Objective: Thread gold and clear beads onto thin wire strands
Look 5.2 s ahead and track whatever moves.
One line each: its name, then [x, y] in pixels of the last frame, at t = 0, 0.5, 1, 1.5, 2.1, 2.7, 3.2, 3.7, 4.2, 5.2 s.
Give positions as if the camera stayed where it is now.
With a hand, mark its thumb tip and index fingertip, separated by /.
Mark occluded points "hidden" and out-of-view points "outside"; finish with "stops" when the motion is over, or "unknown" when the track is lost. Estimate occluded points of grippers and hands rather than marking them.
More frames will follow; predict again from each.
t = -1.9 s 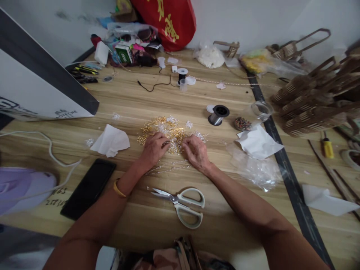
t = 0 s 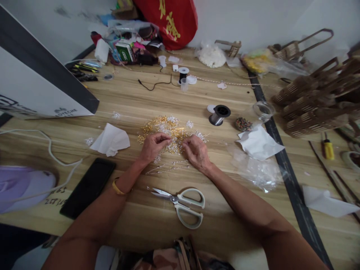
left hand: [173, 141]/[172, 140] [169, 143]/[170, 143] [172, 147]/[173, 148] [173, 147]/[173, 146] [172, 143]/[173, 145] [170, 144]/[170, 144] [169, 140]/[170, 140] [168, 142]/[168, 141] [172, 146]/[172, 147] [179, 150]/[180, 150]

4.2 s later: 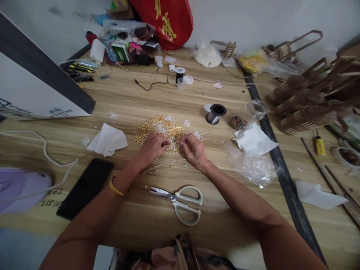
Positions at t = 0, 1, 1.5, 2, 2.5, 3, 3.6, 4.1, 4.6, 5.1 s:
left hand: [169, 145]/[169, 146] [176, 148]/[177, 149] [176, 145]/[177, 145] [178, 146]/[178, 147] [176, 144]/[175, 146] [178, 144]/[178, 145] [178, 144]/[176, 146] [174, 141]/[175, 143] stops

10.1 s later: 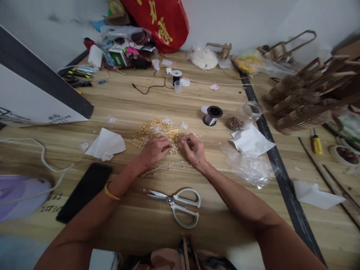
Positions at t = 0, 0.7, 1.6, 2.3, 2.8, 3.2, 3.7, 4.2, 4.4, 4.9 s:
thin beading wire strand: [181, 139] [181, 140] [177, 145] [175, 148] stops
right hand: [182, 142]/[182, 143] [182, 142]/[182, 143] [179, 147]/[178, 148] stops

